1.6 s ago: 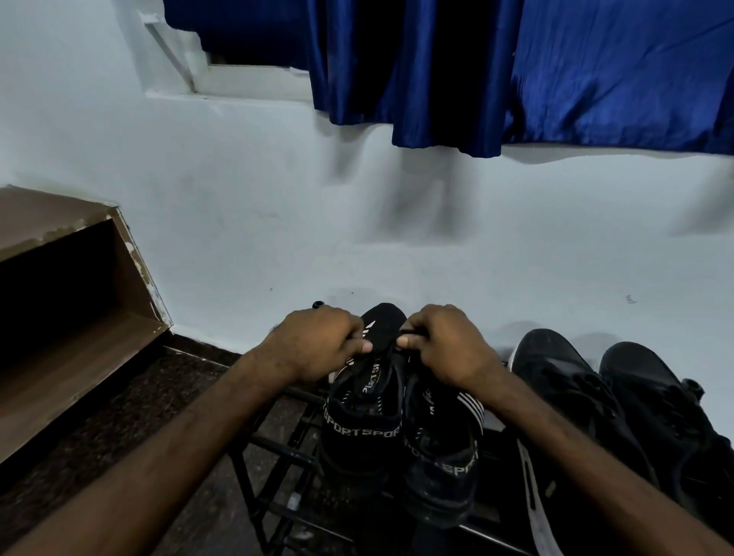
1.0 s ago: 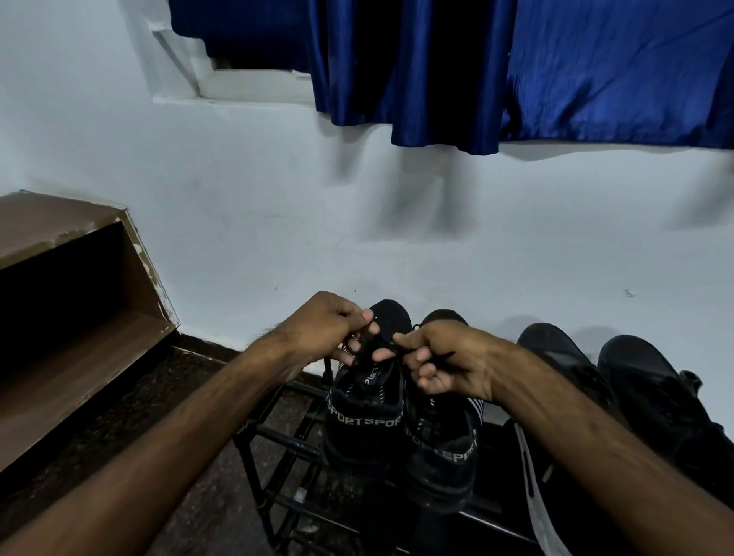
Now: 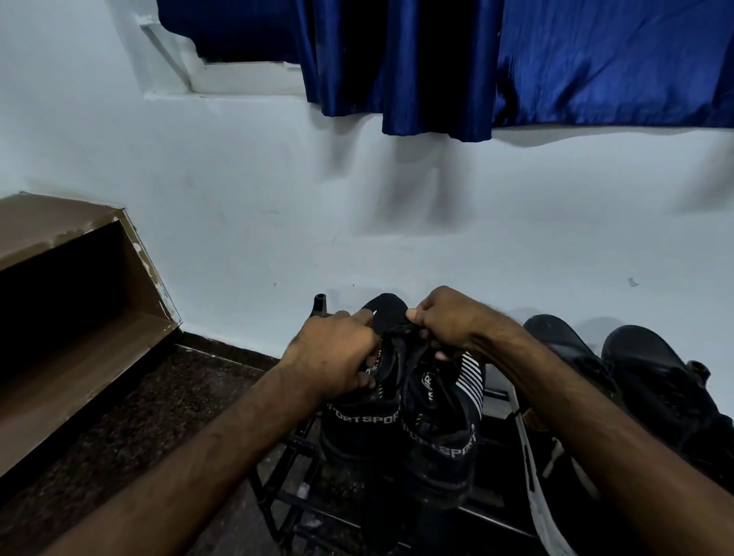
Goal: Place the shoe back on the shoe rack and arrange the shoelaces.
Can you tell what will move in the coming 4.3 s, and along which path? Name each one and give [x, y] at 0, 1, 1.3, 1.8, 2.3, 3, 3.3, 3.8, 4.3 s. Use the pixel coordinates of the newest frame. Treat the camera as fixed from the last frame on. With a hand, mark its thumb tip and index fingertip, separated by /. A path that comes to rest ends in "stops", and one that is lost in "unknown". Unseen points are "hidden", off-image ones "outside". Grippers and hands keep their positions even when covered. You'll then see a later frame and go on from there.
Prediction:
black sport shoe with white stripes (left foot): [366, 387] [360, 388] [362, 386] [363, 389] [362, 386] [307, 387] [306, 391] [313, 385] [308, 362]
left hand: [380, 371]/[373, 349] [351, 335]/[350, 338] [357, 336]/[351, 338] [367, 344]/[356, 340] [356, 370]/[339, 336] [287, 353]/[282, 355] [304, 338]/[286, 346] [269, 378]/[288, 387] [393, 315]/[406, 299]
right hand: [406, 313]/[410, 334] [378, 352]/[348, 348] [377, 376]/[370, 374] [370, 379]/[386, 335] [389, 379]/[408, 324] [348, 363]/[360, 363] [356, 357]/[368, 363] [429, 358]/[440, 339] [419, 351]/[430, 327]

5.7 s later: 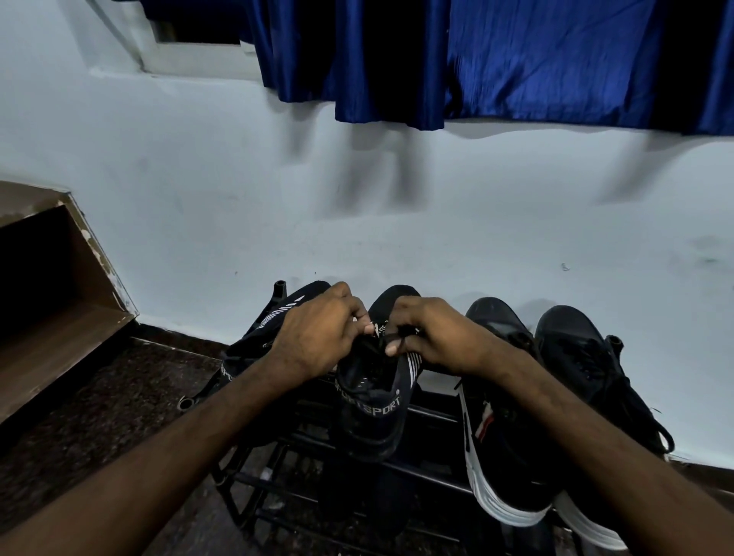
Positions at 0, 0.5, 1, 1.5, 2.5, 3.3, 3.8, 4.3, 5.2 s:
black sport shoe with white stripes (left foot): [262, 346] [262, 346] [262, 346] [262, 346] [262, 346] [262, 346] [262, 346] [262, 346] [273, 359]
black sport shoe with white stripes (right foot): [378, 376] [378, 372] [378, 374] [375, 375] [376, 374] [372, 375] [374, 378] [368, 380] [335, 391]
left hand: [374, 322]/[368, 325] [377, 368]/[385, 326] [383, 330]/[378, 326] [368, 324]/[371, 327] [375, 328]/[371, 330] [373, 328]/[372, 328] [364, 326]/[366, 332] [361, 327]/[360, 328] [228, 354]/[224, 368]
right hand: [387, 349]/[391, 342] [413, 292]/[407, 304] [378, 366]/[400, 343] [390, 348]/[369, 347] [400, 329]/[391, 308] [402, 348]/[392, 345] [380, 372]/[375, 344] [386, 359]/[403, 371] [353, 374]/[357, 381]

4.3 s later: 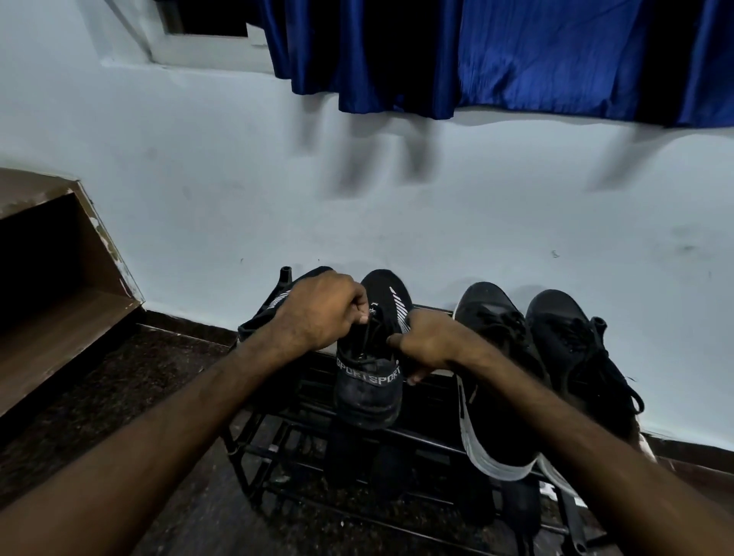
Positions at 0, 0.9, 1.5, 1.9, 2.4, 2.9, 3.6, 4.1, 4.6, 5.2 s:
black sport shoe with white stripes (left foot): [271, 323] [284, 336] stops
black sport shoe with white stripes (right foot): [374, 349] [348, 345] [345, 350] [350, 341] stops
left hand: [366, 307]/[364, 308] [243, 331]/[238, 345] [276, 278]/[281, 267] [493, 336]/[496, 303] [506, 333]/[496, 327] [507, 340]/[492, 346] [492, 346]/[508, 347] [516, 384]/[508, 356] [491, 347]/[499, 347] [506, 315]/[552, 296]
right hand: [388, 336]/[403, 348] [358, 349]/[361, 356] [364, 329]/[379, 347] [536, 355]/[500, 318] [544, 335]/[541, 331] [531, 354]/[525, 374] [501, 354]/[497, 360] [550, 349]/[547, 358] [509, 379]/[512, 392] [614, 333]/[630, 354]

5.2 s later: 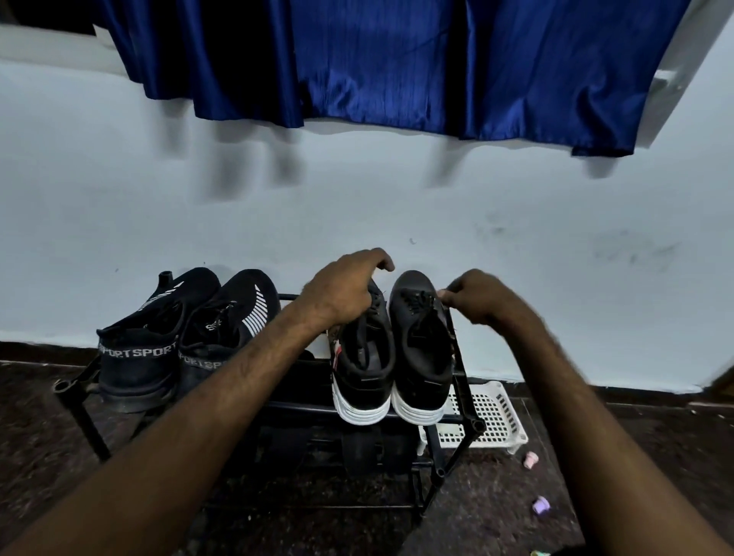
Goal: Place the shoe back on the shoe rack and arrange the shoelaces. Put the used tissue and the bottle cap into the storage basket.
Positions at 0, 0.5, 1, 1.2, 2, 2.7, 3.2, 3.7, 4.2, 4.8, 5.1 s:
black sneaker with white sole (left foot): [362, 350] [362, 350] [362, 350] [362, 350] [346, 349] [343, 350] [341, 352] [343, 345] [343, 345] [343, 345] hidden
black sneaker with white sole (right foot): [421, 347] [427, 347] [426, 350] [425, 350] [406, 355] [399, 353] [398, 353] [394, 345] stops
left hand: [356, 289]/[389, 270] [370, 286]/[394, 269] [420, 320]/[421, 312] [390, 282]/[405, 278] [327, 351]/[341, 345] [327, 350]/[334, 347] [335, 348]/[341, 344] [493, 343]/[498, 289] [607, 389]/[615, 356] [492, 470]/[488, 442] [481, 467]/[476, 430]
right hand: [437, 295]/[451, 310] [426, 321]/[423, 316] [431, 340]/[438, 330] [432, 327]/[437, 316] [430, 351]/[414, 303] [428, 358]/[408, 306] [421, 357]/[401, 307] [509, 369]/[508, 318] [611, 395]/[608, 353] [571, 459]/[556, 438] [509, 456]/[501, 435]

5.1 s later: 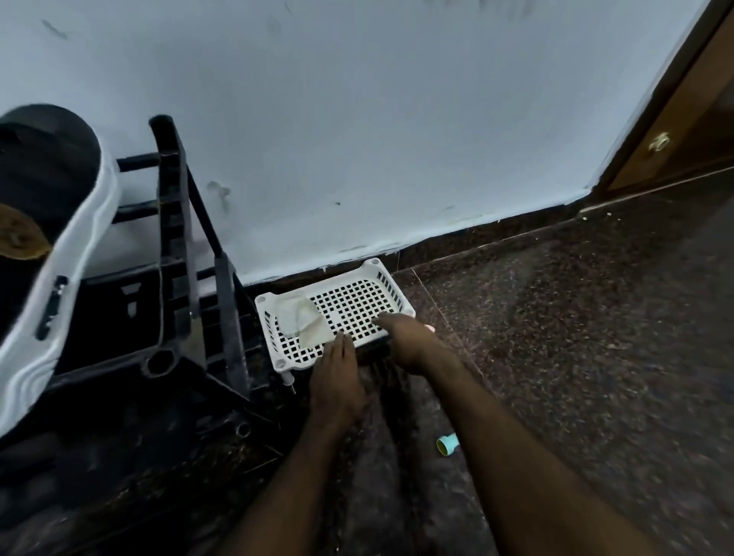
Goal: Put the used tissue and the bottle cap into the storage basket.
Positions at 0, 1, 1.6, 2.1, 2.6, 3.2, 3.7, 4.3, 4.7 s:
crumpled white tissue: [312, 328] [323, 333] [345, 321] [379, 356] [375, 355] [374, 360] [359, 341] [364, 355] [367, 379]
left hand: [358, 373]/[344, 329] [370, 426]/[360, 387] [342, 383]/[347, 359] [369, 343]/[371, 348] [371, 353]/[354, 334] [374, 355]/[372, 349] [363, 352]/[363, 351] [359, 352]/[358, 347] [365, 361]/[363, 358]
right hand: [387, 346]/[377, 323] [329, 340]/[341, 328] [351, 328]/[345, 317] [382, 340]/[380, 346] [384, 343]/[383, 346] [382, 343]/[395, 337] [359, 357]/[364, 355] [370, 359]/[366, 359] [369, 356]/[368, 357]

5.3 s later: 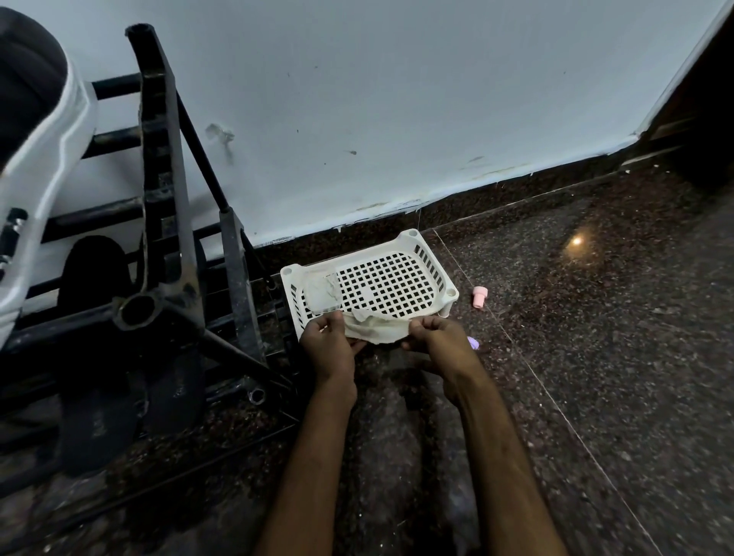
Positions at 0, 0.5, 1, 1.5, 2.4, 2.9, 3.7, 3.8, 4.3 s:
crumpled white tissue: [377, 328] [389, 326] [390, 333] [390, 335] [396, 337] [390, 329] [389, 325] stops
left hand: [337, 314]/[340, 314] [353, 319]/[359, 309] [382, 327]/[384, 334] [379, 322]/[362, 315] [386, 314]/[394, 322] [378, 309]/[360, 313] [373, 316]/[368, 305] stops
right hand: [409, 322]/[406, 324] [401, 311]/[406, 314] [400, 307]/[393, 311] [400, 303]/[398, 316] [407, 311]/[408, 304] [418, 305]/[425, 293] [412, 314]/[411, 302] stops

